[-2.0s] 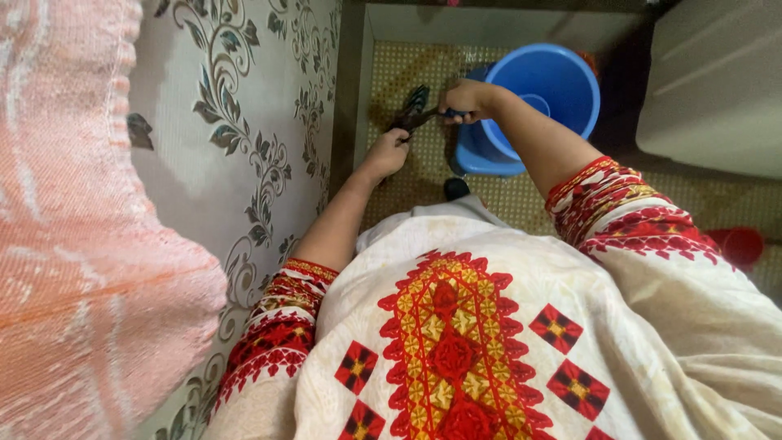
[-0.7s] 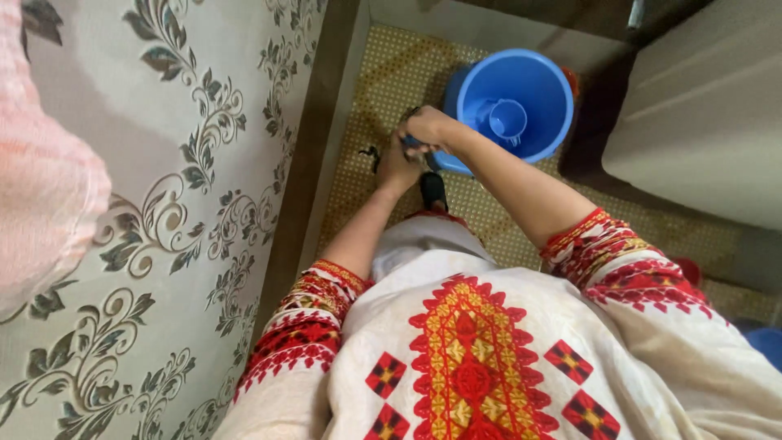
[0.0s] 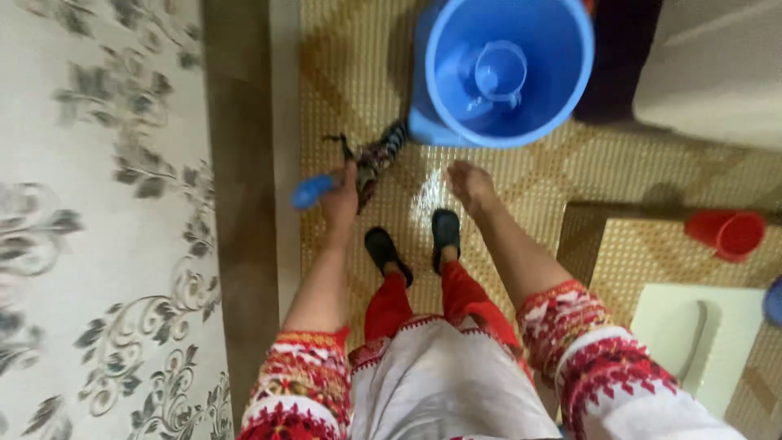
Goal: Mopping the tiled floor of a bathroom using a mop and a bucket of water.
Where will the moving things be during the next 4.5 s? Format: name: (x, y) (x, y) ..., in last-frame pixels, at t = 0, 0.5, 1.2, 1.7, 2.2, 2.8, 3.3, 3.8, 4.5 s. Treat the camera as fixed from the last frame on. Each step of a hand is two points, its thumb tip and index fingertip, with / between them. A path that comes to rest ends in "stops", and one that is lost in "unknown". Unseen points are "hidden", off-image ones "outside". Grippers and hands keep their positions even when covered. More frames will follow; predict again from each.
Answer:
mop with blue grip and striped rag head: (348, 175) (332, 147) (357, 122) (354, 112) (337, 113) (335, 156) (375, 226) (460, 320) outside
large blue plastic bucket: (507, 67) (507, 67) (508, 104) (473, 92) (431, 79) outside stops
small blue plastic stool: (430, 120) (430, 120) (433, 123) (407, 115) (380, 107) (362, 63) stops
left hand: (354, 171)/(353, 178) (314, 102)/(317, 126) (369, 122)/(364, 117) (362, 113)/(357, 113) (347, 114)/(341, 112) (350, 152)/(345, 153) (400, 271)/(395, 241) (436, 351)/(446, 322) outside
right hand: (461, 162)/(454, 160) (435, 149)/(426, 144) (455, 139)/(457, 139) (417, 127)/(418, 127) (375, 113)/(379, 111) (384, 149)/(382, 151) (382, 248)/(375, 252) (459, 333)/(461, 341) outside

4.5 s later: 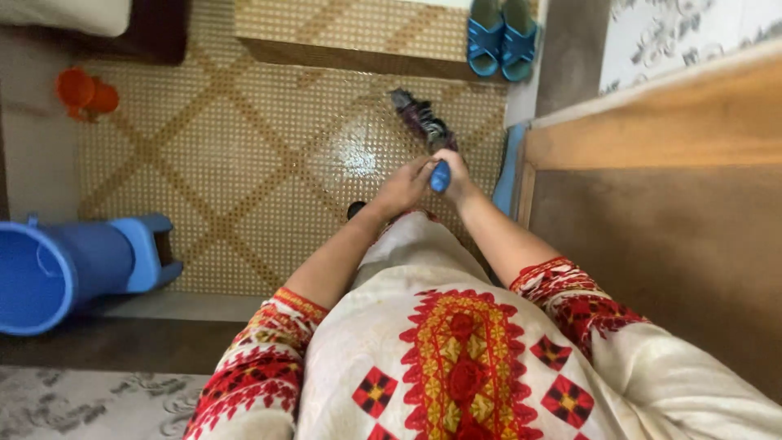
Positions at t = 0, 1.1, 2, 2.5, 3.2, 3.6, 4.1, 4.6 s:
mop with blue grip and striped rag head: (434, 141) (470, 154) (332, 118) (484, 202) (506, 293) (431, 296) (351, 301) (290, 314)
left hand: (434, 166)/(435, 160) (434, 160)/(433, 144) (339, 140)/(337, 132) (489, 235)/(488, 219) (466, 300)/(486, 282) (374, 323)/(402, 318) (290, 334)/(317, 330) (235, 331)/(252, 331)
right hand: (437, 151)/(431, 159) (431, 165)/(450, 149) (324, 157)/(336, 147) (459, 215)/(477, 210) (468, 289)/(484, 290) (393, 298)/(419, 288) (318, 310)/(337, 302) (253, 319)/(281, 307)

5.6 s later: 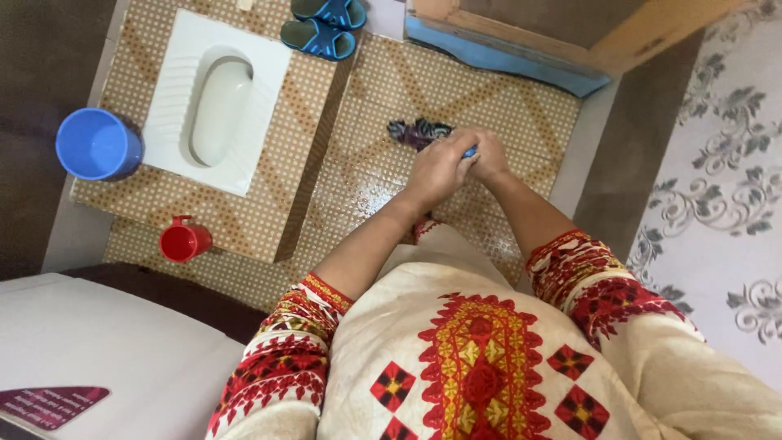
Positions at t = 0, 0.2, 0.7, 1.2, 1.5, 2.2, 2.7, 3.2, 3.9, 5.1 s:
mop with blue grip and striped rag head: (434, 134) (411, 77) outside (397, 2) (393, 46) (392, 182) (514, 137) (598, 121) (555, 205) (494, 148)
left hand: (475, 158)/(476, 140) (440, 98)/(442, 83) outside (392, 51)/(392, 35) (386, 91)/(383, 80) (400, 221)/(398, 205) (538, 173)/(538, 156) (596, 177)/(603, 164) (549, 267)/(543, 249) (540, 142)/(529, 135)
right hand: (450, 152)/(451, 141) (422, 97)/(424, 86) (400, 18)/(396, 6) (389, 56)/(385, 36) (381, 97)/(378, 76) (394, 222)/(386, 199) (503, 169)/(498, 154) (572, 171)/(571, 148) (534, 245)/(535, 225) (484, 140)/(481, 145)

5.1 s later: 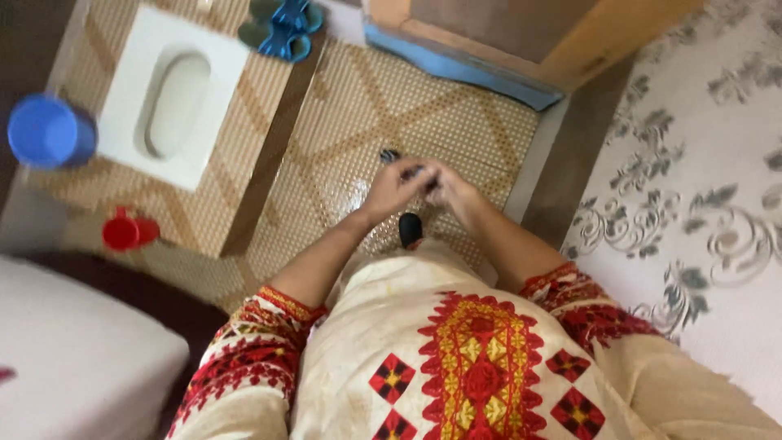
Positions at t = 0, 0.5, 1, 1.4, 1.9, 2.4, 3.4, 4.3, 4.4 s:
mop with blue grip and striped rag head: (413, 172) (297, 100) (273, 138) (320, 133) (325, 139) (288, 228) (366, 177) (373, 319) (375, 325)
left hand: (432, 173)/(430, 164) (300, 93)/(300, 98) (228, 181)/(255, 166) (340, 177)/(340, 163) (410, 184)/(398, 172) (360, 228)/(358, 220) (449, 191)/(446, 196) (477, 278)/(472, 276) (480, 279)/(475, 276)
right hand: (418, 161)/(415, 166) (321, 116)/(321, 120) (276, 133)/(281, 134) (339, 79)/(343, 80) (337, 88)/(324, 90) (294, 185)/(290, 180) (360, 131)/(357, 135) (380, 287)/(377, 287) (382, 293)/(378, 292)

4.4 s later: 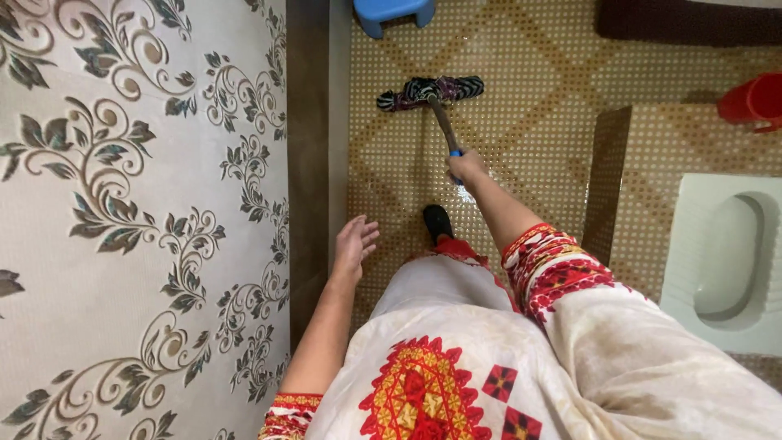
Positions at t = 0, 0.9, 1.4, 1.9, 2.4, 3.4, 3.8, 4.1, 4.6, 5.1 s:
mop with blue grip and striped rag head: (442, 121) (499, 272) (545, 225) (573, 171) (514, 240) (425, 173) (410, 125) (420, 161) (457, 258) (509, 219)
left hand: (360, 219)/(364, 215) (438, 281)/(443, 282) (469, 238)/(472, 236) (459, 241)/(459, 237) (434, 269)/(440, 261) (335, 218)/(344, 214) (321, 209)/(332, 207) (327, 208)/(337, 203) (381, 245)/(392, 244) (406, 212)/(414, 213)
right hand: (446, 158)/(449, 155) (508, 319)/(508, 304) (547, 267)/(545, 256) (562, 218)/(569, 212) (526, 285)/(530, 261) (433, 217)/(439, 209) (412, 145)/(415, 145) (441, 194)/(440, 200) (470, 305)/(472, 315) (514, 261)/(518, 264)

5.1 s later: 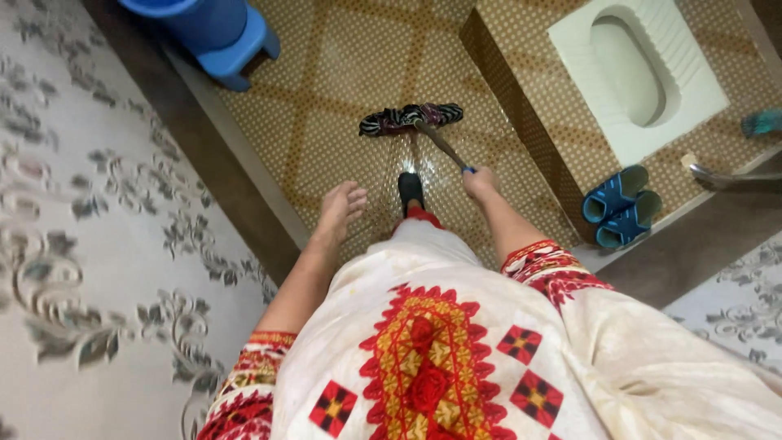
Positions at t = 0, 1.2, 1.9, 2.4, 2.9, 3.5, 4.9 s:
mop with blue grip and striped rag head: (439, 141) (439, 184) (491, 160) (503, 140) (480, 219) (486, 263) (473, 283)
left hand: (349, 184)/(358, 183) (368, 153)/(378, 159) (422, 154)/(425, 162) (434, 156)/(432, 162) (409, 195)/(407, 200) (423, 225)/(422, 228) (427, 234)/(425, 231)
right hand: (466, 169)/(471, 171) (451, 228)/(465, 223) (494, 210)/(497, 206) (503, 189)/(510, 173) (478, 272)/(495, 260) (479, 304)/(492, 300) (446, 328)/(455, 329)

